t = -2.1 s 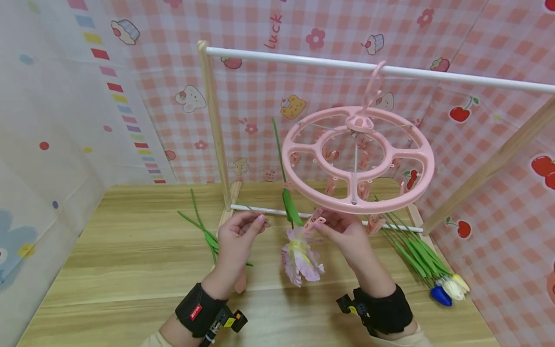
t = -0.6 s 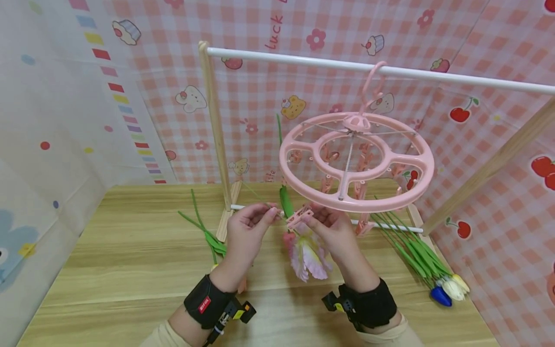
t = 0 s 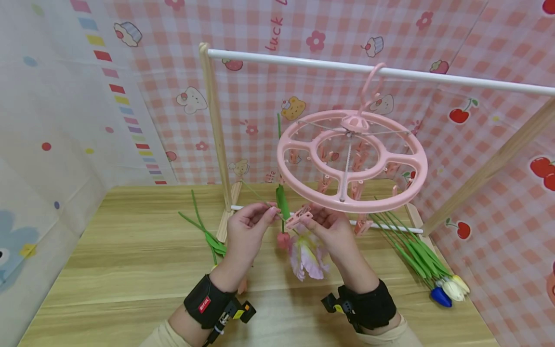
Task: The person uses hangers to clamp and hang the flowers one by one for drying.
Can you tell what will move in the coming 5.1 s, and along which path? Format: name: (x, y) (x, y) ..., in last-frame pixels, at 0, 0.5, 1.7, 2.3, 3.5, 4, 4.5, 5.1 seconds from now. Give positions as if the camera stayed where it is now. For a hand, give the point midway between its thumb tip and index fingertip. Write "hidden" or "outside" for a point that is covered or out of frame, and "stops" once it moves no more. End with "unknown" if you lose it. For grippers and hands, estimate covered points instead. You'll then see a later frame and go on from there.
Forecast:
pink round clip hanger: (352, 158) (356, 159) (364, 151) (358, 148) stops
pale purple iris flower: (304, 252) (304, 249) (312, 242) (352, 232) stops
left hand: (274, 207) (270, 205) (239, 208) (223, 210) (191, 221) (190, 225) (199, 225) (202, 227)
right hand: (302, 212) (300, 211) (318, 210) (322, 235) (485, 172) (467, 171) stops

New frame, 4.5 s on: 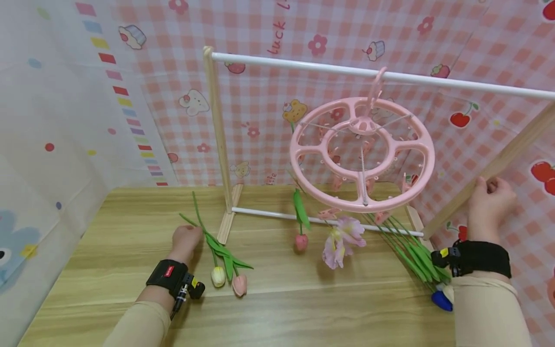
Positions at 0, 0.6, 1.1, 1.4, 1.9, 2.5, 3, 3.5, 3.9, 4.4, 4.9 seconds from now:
peach pink tulip: (223, 251) (223, 251) (224, 250) (226, 246) (231, 242) (236, 237) (240, 236) (241, 235) (243, 232) (242, 234) (247, 236)
left hand: (200, 227) (203, 229) (205, 228) (208, 221) (210, 213) (221, 212) (228, 216) (227, 215) (229, 215) (231, 216) (233, 217)
right hand: (470, 175) (471, 176) (473, 175) (472, 174) (473, 175) (471, 176) (471, 177) (472, 175) (473, 178) (395, 189) (386, 195)

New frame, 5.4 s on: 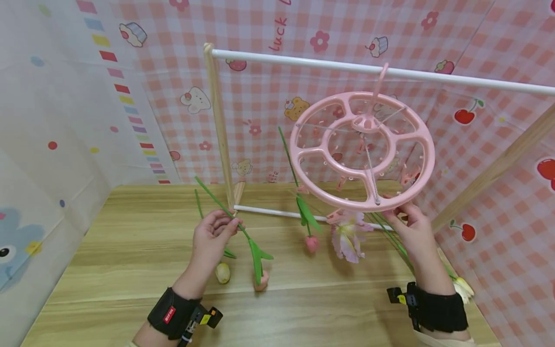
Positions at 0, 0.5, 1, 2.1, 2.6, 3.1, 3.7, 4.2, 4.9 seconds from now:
peach pink tulip: (249, 238) (257, 237) (268, 235) (289, 228) (289, 226) (290, 224) (290, 222) (292, 219) (305, 221)
left hand: (237, 214) (244, 215) (255, 213) (270, 204) (272, 201) (274, 200) (275, 198) (274, 199) (262, 206)
right hand: (377, 204) (362, 214) (339, 215) (305, 207) (305, 206) (303, 206) (303, 206) (303, 204) (310, 206)

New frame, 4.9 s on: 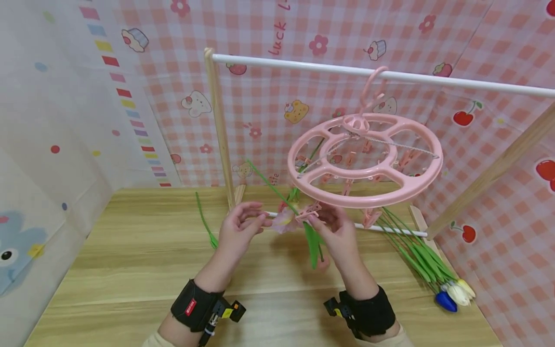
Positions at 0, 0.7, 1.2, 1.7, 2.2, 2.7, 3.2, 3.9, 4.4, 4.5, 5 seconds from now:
peach pink tulip: (305, 223) (321, 220) stops
left hand: (263, 208) (251, 211) (233, 211) (215, 219) (204, 222) (198, 222) (200, 223) (200, 224) (206, 222) (207, 223) (210, 230)
right hand: (310, 208) (325, 211) (340, 218) (353, 237) (399, 228) (442, 200) (471, 181) stops

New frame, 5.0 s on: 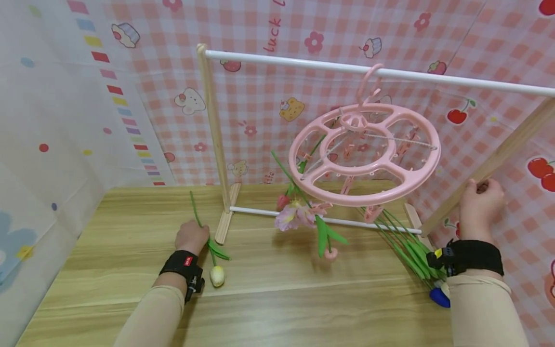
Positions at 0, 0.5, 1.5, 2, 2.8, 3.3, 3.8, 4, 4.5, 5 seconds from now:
yellow tulip: (209, 239) (209, 235) (203, 219) (202, 221) (205, 224) (207, 222) (217, 225) (221, 226) (225, 228) (232, 229)
left hand: (205, 229) (209, 220) (201, 209) (200, 215) (203, 218) (207, 217) (215, 220) (219, 220) (223, 221) (229, 223)
right hand: (463, 178) (463, 179) (462, 178) (463, 178) (462, 177) (450, 193) (377, 200) (372, 203) (367, 204) (353, 204)

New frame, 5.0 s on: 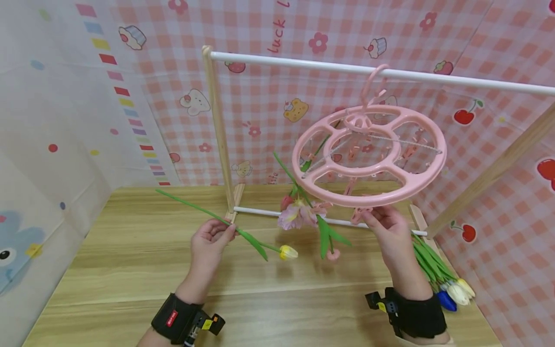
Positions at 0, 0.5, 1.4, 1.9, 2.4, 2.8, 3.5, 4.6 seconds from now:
yellow tulip: (237, 229) (250, 230) (264, 229) (272, 226) (282, 216) (284, 215) stops
left hand: (234, 223) (246, 223) (261, 222) (267, 217) (276, 210) (278, 207) stops
right hand: (358, 205) (341, 206) (320, 207) (313, 206) (305, 203) stops

